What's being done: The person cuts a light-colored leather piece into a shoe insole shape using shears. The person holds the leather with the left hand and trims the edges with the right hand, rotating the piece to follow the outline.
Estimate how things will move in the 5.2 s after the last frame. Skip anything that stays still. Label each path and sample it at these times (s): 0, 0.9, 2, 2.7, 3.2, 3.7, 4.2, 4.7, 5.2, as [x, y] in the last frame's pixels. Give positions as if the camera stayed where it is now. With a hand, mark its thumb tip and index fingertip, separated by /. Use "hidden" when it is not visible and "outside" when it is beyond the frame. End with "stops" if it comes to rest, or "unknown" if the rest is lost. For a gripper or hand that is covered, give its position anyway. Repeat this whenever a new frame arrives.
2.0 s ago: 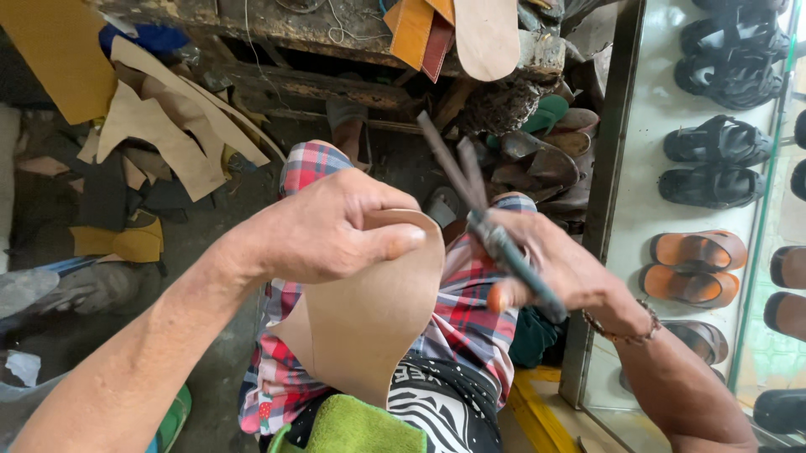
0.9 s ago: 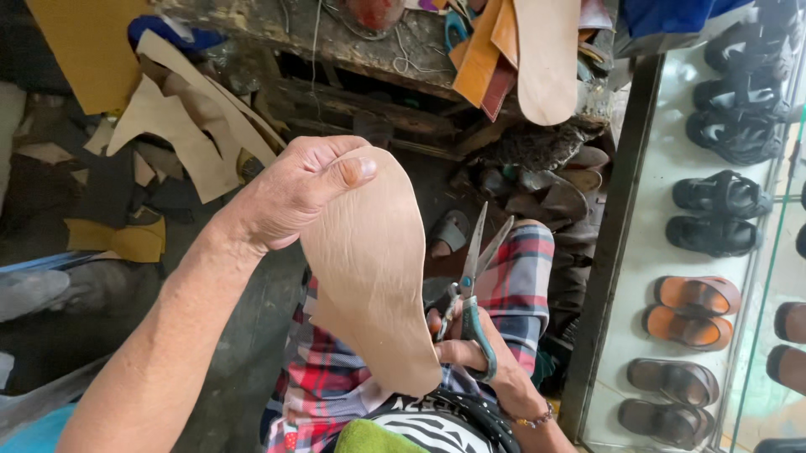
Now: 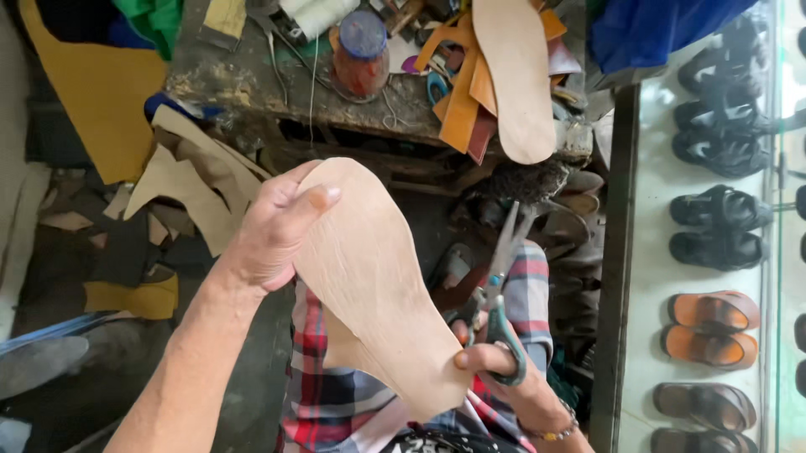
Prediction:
light leather insole piece: [375, 289] [353, 288] [419, 267] [407, 288] [401, 288] [405, 292] [408, 296] [407, 299] [404, 331]
teal-handled shears: [492, 289] [551, 235] [506, 353] [456, 320] [447, 319] [448, 315] [453, 312] [448, 316] [455, 354]
left hand: [338, 189]/[359, 185] [263, 271]/[285, 239] [412, 284]/[421, 270] [412, 296]/[417, 280] [408, 282]/[406, 286] [410, 288]/[410, 289] [413, 289]/[412, 290] [413, 287]/[414, 286] [423, 307]/[421, 285]
right hand: [459, 358]/[471, 340] [512, 305]/[485, 290] [526, 423]/[495, 426] [462, 363]/[422, 333] [434, 358]/[445, 364] [437, 358]/[451, 366] [442, 349]/[453, 360] [448, 355]/[458, 369] [450, 411]/[466, 417]

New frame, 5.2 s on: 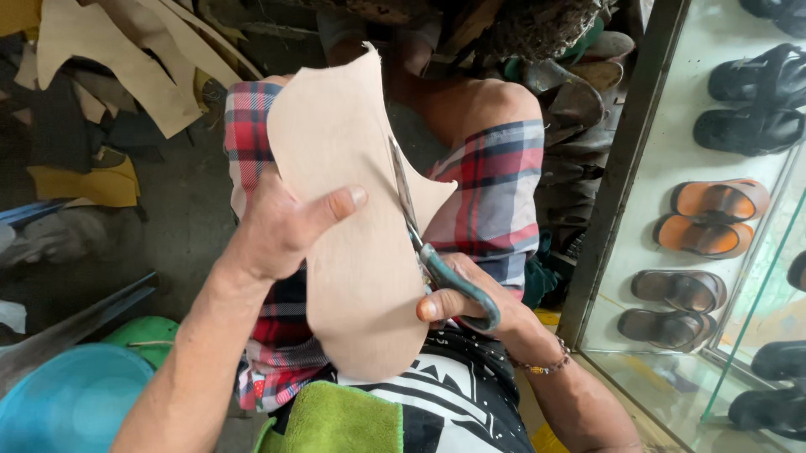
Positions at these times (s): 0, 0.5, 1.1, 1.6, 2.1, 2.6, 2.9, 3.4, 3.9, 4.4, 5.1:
light leather insole piece: [353, 220] [353, 266] [361, 262] [368, 259] [369, 258] [368, 261] [366, 261] [369, 263] [368, 265] [369, 254] [369, 264]
teal-handled shears: [422, 248] [409, 268] [417, 268] [421, 262] [420, 253] [417, 246] [418, 247] [419, 243] [419, 242] [417, 238] [415, 235]
left hand: [377, 190]/[377, 161] [357, 222]/[355, 197] [365, 218]/[363, 191] [369, 219]/[369, 193] [370, 217]/[372, 191] [368, 217]/[370, 191] [370, 220]/[375, 191] [368, 219]/[372, 188] [371, 224]/[373, 192] [378, 176]/[371, 158] [370, 185]/[367, 170]
right hand: [410, 311]/[431, 316] [389, 319]/[402, 307] [402, 315]/[427, 312] [404, 308]/[426, 310] [405, 297]/[418, 297] [398, 289]/[407, 283] [402, 293]/[413, 287] [397, 291]/[417, 287] [399, 286]/[424, 283] [401, 283]/[414, 277] [398, 282]/[414, 276]

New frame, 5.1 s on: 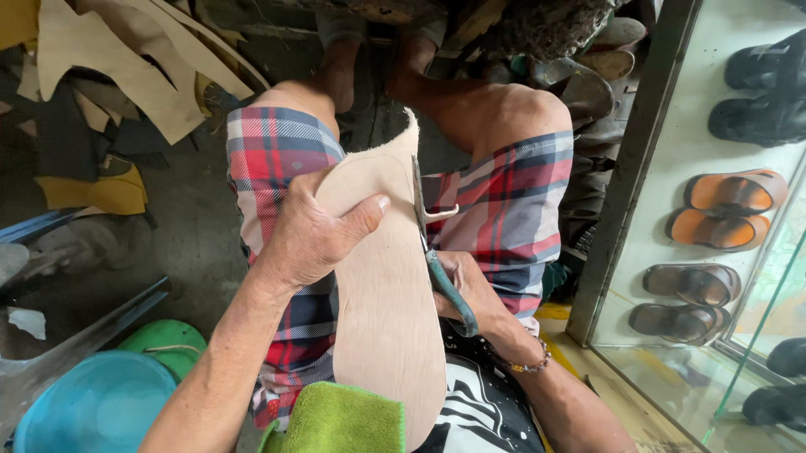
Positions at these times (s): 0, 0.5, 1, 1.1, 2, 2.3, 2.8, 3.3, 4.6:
light leather insole piece: [383, 283] [385, 283] [385, 278] [387, 279] [389, 281] [390, 279] [387, 277] [383, 281] [366, 343]
teal-handled shears: [428, 249] [431, 241] [431, 236] [431, 235] [430, 213] [430, 219] [427, 210] [428, 207] [458, 269]
left hand: [381, 202]/[378, 187] [381, 204]/[379, 187] [385, 199]/[381, 184] [383, 200]/[379, 185] [391, 195]/[389, 181] [391, 196]/[386, 186] [391, 195]/[385, 190] [394, 197]/[389, 189] [426, 249]/[453, 238]
right hand: [413, 299]/[428, 289] [413, 295]/[433, 289] [415, 283]/[433, 279] [416, 284]/[435, 281] [415, 267]/[412, 249] [416, 267]/[425, 260] [413, 262]/[418, 252] [411, 257]/[425, 245] [434, 345]/[441, 314]

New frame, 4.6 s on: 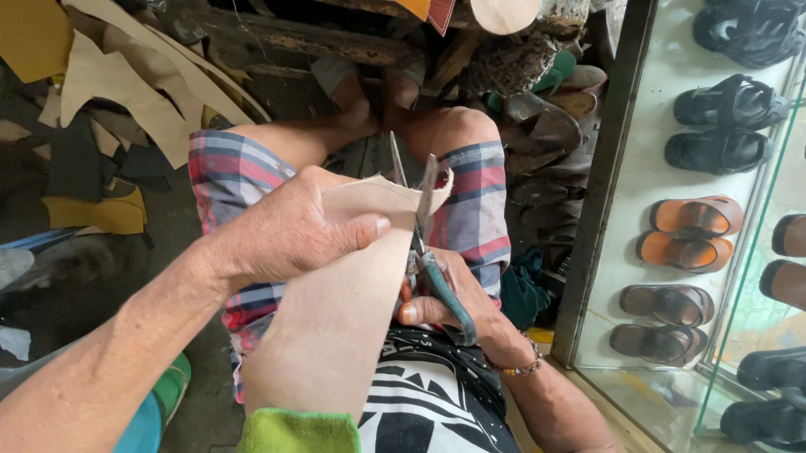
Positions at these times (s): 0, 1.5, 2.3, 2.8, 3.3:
light leather insole piece: [338, 305] [329, 332] [299, 334] [310, 242] [312, 213]
teal-handled shears: [421, 252] [439, 255] [438, 255] [409, 252] [432, 223]
left hand: [388, 223]/[414, 221] [395, 242]/[403, 247] [397, 248]/[385, 253] [362, 194]/[360, 181] [539, 328]/[505, 305]
right hand: [398, 313]/[408, 294] [429, 315]/[444, 294] [435, 320]/[452, 300] [388, 312]/[400, 310] [414, 273]/[435, 271]

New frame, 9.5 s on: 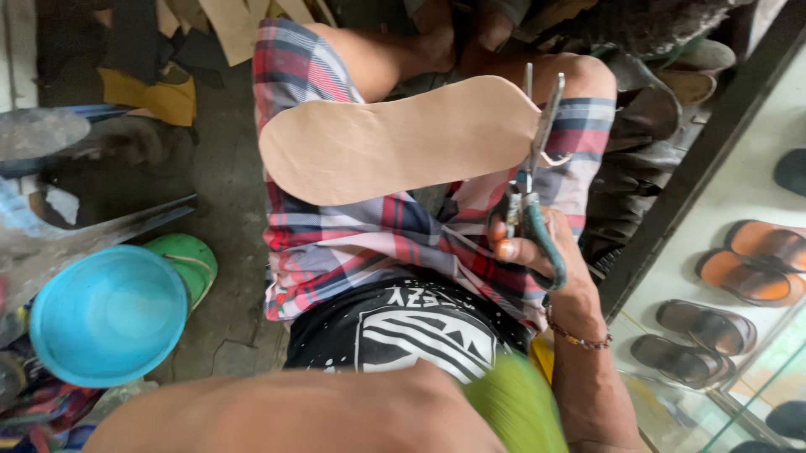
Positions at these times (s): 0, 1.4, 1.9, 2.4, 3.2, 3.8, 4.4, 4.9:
light leather insole piece: [401, 141] [344, 150] [325, 161] [334, 166] [336, 168] [333, 161] [344, 163] [336, 145]
teal-handled shears: [525, 189] [479, 212] [465, 212] [470, 216] [481, 215] [475, 209] [484, 215] [489, 214]
right hand: [489, 246]/[492, 234] [433, 277]/[427, 253] [436, 265]/[443, 265] [440, 267]/[448, 264] [460, 272]/[451, 264] [458, 264]/[445, 255] [458, 270]/[453, 258] [466, 276]/[460, 265]

